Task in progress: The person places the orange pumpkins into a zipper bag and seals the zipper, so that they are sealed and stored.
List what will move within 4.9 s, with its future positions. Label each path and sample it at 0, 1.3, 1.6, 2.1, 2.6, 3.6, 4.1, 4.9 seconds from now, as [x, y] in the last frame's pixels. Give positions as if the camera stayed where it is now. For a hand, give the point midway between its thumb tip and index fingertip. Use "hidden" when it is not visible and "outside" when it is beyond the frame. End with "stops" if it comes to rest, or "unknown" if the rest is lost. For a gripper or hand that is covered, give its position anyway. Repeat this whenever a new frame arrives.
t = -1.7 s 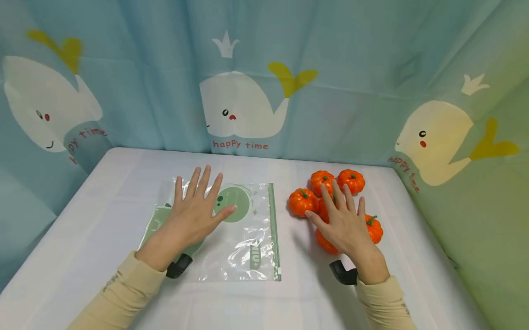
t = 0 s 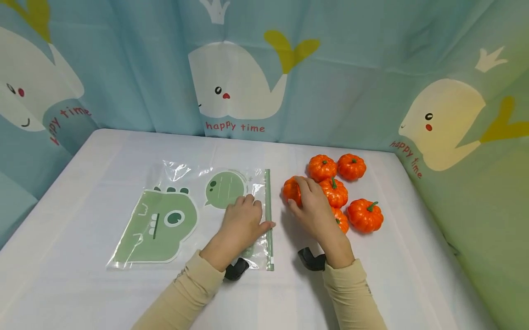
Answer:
clear zipper bag with green dinosaur print: [198, 217] [196, 216] [197, 217] [197, 216] [196, 215] [199, 210] [207, 207] [204, 206]
small orange pumpkin: [295, 192] [295, 198] [294, 196] [290, 196] [278, 200] [278, 205] [280, 204] [273, 204]
left hand: [265, 219] [256, 212] [256, 212] [260, 204] [259, 208] [263, 196] [266, 193] [263, 190]
right hand: [292, 190] [297, 195] [295, 198] [289, 197] [277, 200] [276, 206] [277, 206] [270, 205]

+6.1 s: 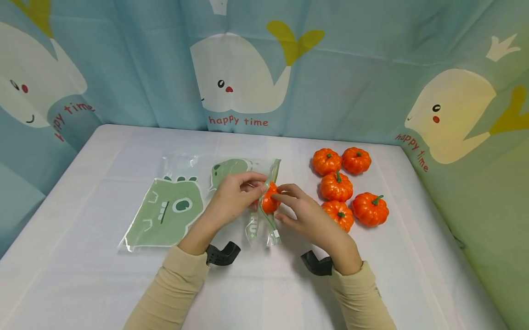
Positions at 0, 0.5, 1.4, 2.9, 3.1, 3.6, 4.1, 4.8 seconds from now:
small orange pumpkin: [269, 198] [266, 196] [250, 203] stops
small orange pumpkin: [336, 187] [336, 187] [336, 187] [331, 187] [324, 189] [312, 191] [310, 192] [302, 193]
right hand: [272, 208] [277, 206] [276, 207] [327, 188] [323, 190] [315, 189] [310, 193] [298, 197]

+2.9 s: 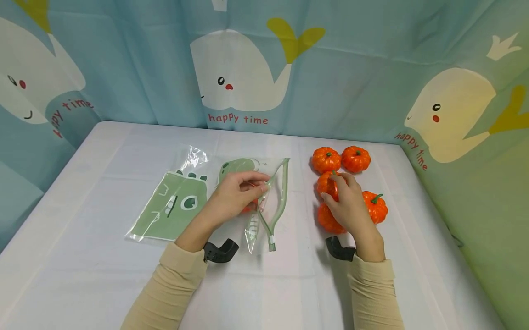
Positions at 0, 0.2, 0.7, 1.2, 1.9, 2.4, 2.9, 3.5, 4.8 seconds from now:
small orange pumpkin: [331, 186] [323, 188] [311, 190] [310, 191] [302, 192] [302, 193] [302, 193] [296, 194] [280, 202]
right hand: [327, 187] [323, 189] [315, 187] [310, 192] [297, 195] [293, 196] [295, 197] [290, 200] [282, 204]

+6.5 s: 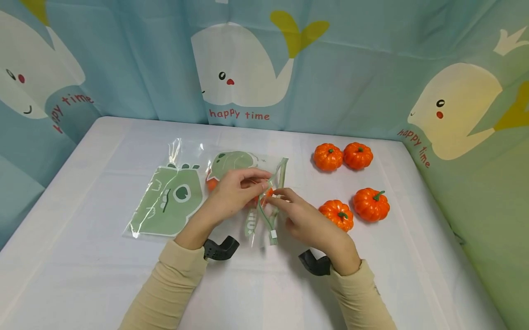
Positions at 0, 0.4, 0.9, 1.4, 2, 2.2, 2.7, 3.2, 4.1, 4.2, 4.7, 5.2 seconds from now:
small orange pumpkin: [260, 193] [250, 196] stops
small orange pumpkin: [336, 216] [336, 216] [336, 216] [334, 215] [332, 214] [322, 211] [312, 207] [310, 203] [308, 203] [306, 203] [300, 201] [290, 199]
right hand: [277, 209] [273, 210] [279, 206] [307, 204] [316, 210] [310, 208] [304, 206] [302, 202] [302, 203] [300, 204] [292, 207] [284, 205]

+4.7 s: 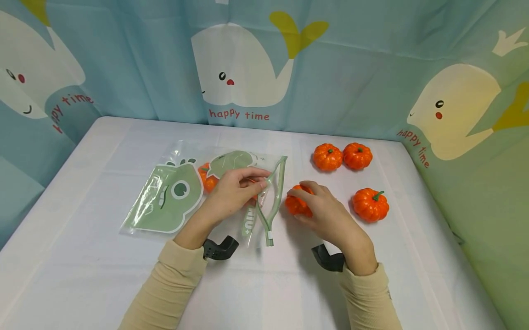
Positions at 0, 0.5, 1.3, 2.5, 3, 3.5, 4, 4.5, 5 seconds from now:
small orange pumpkin: [300, 201] [289, 199] [276, 205] [264, 208] [250, 213] [242, 214] stops
right hand: [292, 207] [284, 205] [274, 205] [274, 211] [267, 210] [267, 215] [279, 207] [317, 190] [345, 187]

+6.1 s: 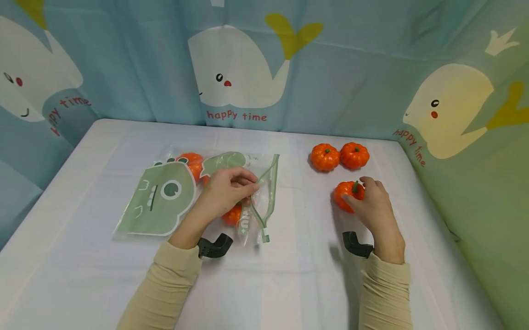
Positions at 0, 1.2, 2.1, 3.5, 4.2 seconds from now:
small orange pumpkin with long green stem: [350, 196] [336, 191] [296, 192] [273, 195] [270, 194]
right hand: [353, 190] [328, 193] [291, 196] [277, 198] [279, 203]

